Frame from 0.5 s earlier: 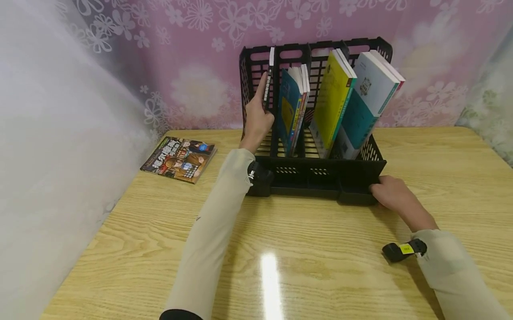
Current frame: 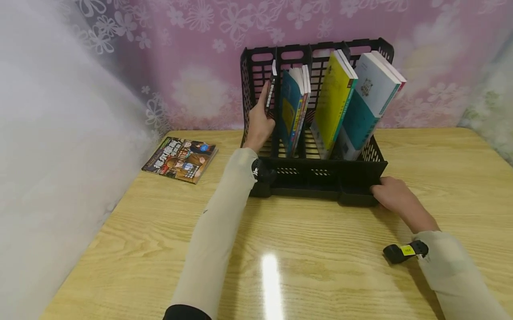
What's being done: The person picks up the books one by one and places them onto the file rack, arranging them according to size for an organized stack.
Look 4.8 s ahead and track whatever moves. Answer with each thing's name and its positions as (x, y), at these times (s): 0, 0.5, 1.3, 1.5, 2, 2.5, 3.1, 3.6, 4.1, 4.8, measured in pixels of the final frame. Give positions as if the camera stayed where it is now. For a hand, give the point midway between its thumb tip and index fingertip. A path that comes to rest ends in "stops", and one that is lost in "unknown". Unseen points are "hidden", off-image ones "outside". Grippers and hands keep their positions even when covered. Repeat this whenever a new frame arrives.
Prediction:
left hand: (273, 100) (272, 117) (273, 136) (273, 137) (272, 133) (271, 134) (267, 122) (216, 117) (174, 151) (166, 163)

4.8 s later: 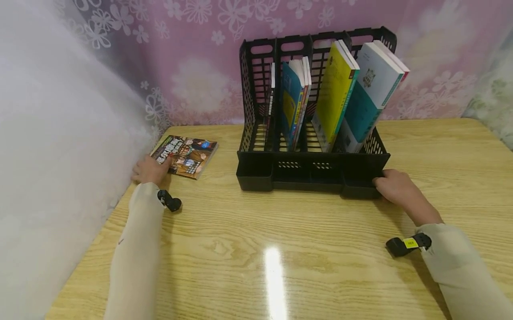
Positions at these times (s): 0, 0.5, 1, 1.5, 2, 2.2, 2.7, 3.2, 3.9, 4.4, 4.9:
dark purple-brown illustrated book: (182, 156) (182, 156) (178, 157) (174, 156) (167, 145) (166, 139) (167, 123) (177, 106) (194, 89) (215, 86) (239, 90)
left hand: (166, 159) (168, 155) (158, 155) (157, 152) (148, 139) (148, 134) (152, 116) (166, 96) (183, 80) (205, 78) (232, 79)

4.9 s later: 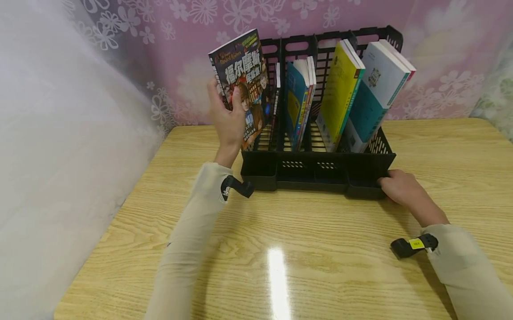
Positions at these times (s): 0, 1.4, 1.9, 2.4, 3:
dark purple-brown illustrated book: (244, 90) (267, 95) (272, 100) stops
left hand: (237, 79) (271, 99) (275, 108) (278, 124) (277, 135)

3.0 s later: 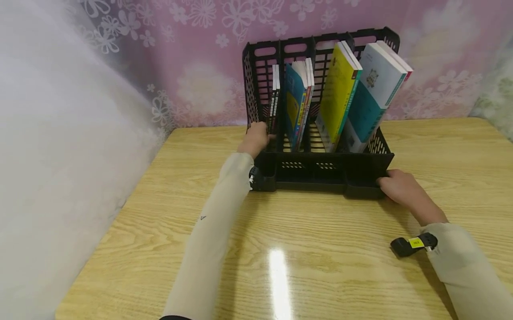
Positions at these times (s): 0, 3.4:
left hand: (276, 136) (272, 125)

